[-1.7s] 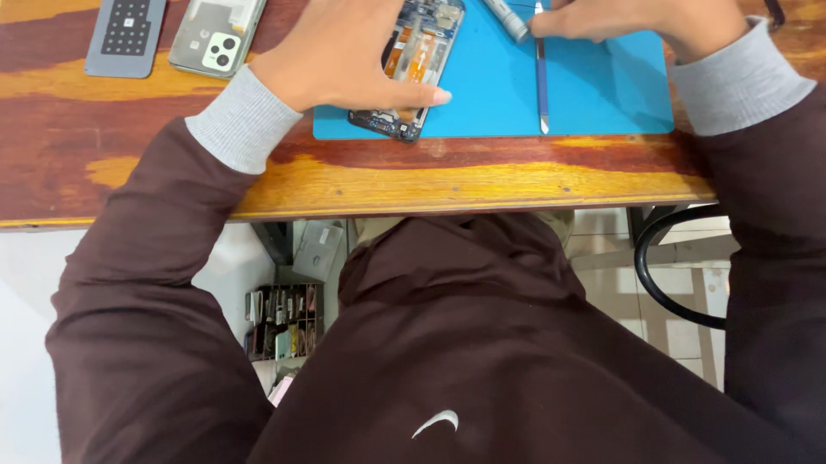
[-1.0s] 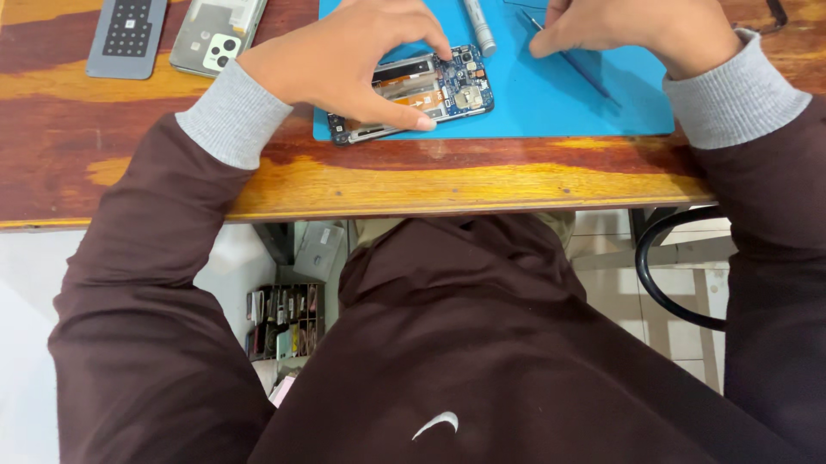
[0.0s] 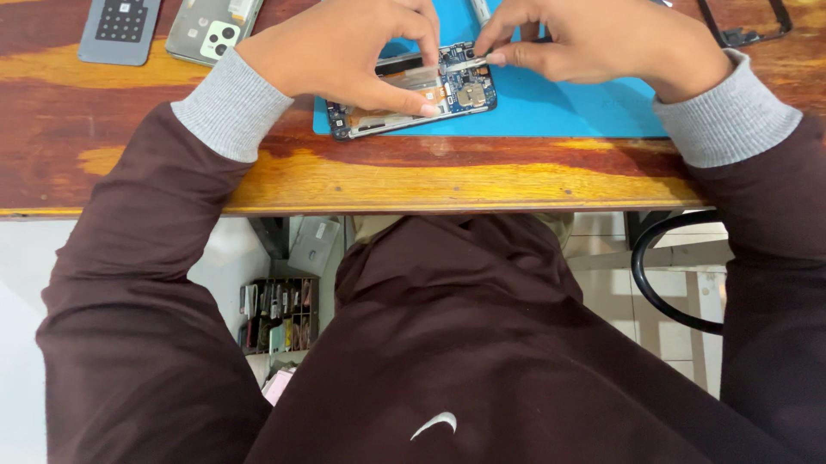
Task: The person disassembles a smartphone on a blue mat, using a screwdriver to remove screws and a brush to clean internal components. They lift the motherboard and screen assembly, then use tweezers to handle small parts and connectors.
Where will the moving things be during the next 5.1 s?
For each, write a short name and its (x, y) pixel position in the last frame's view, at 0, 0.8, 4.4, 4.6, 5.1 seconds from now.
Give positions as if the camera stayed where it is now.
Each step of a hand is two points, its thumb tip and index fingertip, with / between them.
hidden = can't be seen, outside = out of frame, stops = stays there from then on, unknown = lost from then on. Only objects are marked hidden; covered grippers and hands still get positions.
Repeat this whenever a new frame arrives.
opened phone chassis with motherboard: (412, 92) (414, 93) (356, 19) stops
blue-handled metal pry tool: (497, 57) (495, 61) (578, 3) (568, 4) (516, 6)
black cleaning brush: hidden hidden hidden outside (464, 53)
left hand: (428, 114)/(418, 66) (435, 116)/(439, 56) (402, 132)/(396, 62) (389, 135)/(385, 49) (381, 135)/(399, 48)
right hand: (496, 62)/(485, 50) (494, 67)/(482, 55) outside outside (483, 66)/(456, 52)

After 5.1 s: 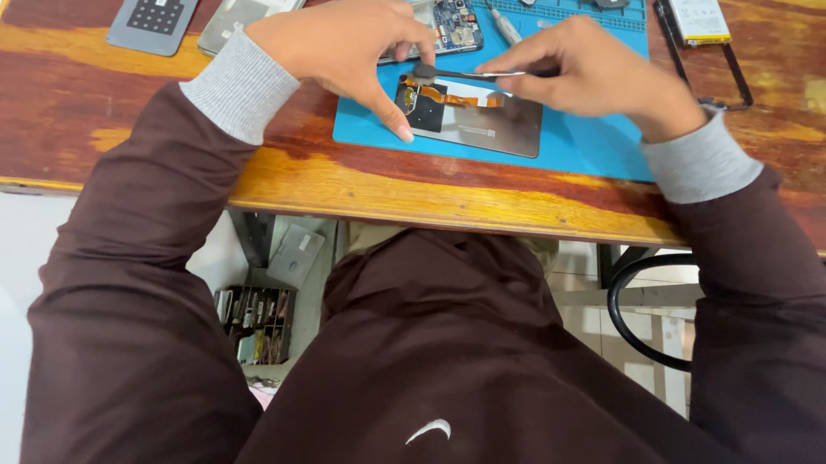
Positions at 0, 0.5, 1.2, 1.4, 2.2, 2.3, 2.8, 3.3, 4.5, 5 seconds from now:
phone screen panel with orange flex cable: (469, 115) (468, 117) (470, 118) (472, 119) (467, 126) (472, 121) (472, 110) (469, 115) (465, 108) (447, 122)
black cleaning brush: (488, 73) (491, 83) (589, 117) (583, 125) (579, 108) (566, 113) (518, 126) (501, 138) (579, 76) (572, 71)
left hand: (398, 141)/(424, 61) (398, 141)/(425, 58) (400, 138)/(415, 70) (402, 139)/(417, 73) (397, 169)/(448, 92) (405, 170)/(462, 91) (415, 164)/(458, 86) (406, 172)/(458, 88) (422, 148)/(456, 70) (428, 155)/(444, 80)
right hand: (504, 87)/(480, 71) (512, 100)/(484, 83) (613, 120)/(595, 107) (600, 131)/(583, 117) (593, 110)/(589, 94) (591, 118)/(589, 97) (546, 134)/(536, 108) (531, 149)/(522, 126) (606, 72)/(619, 51) unknown

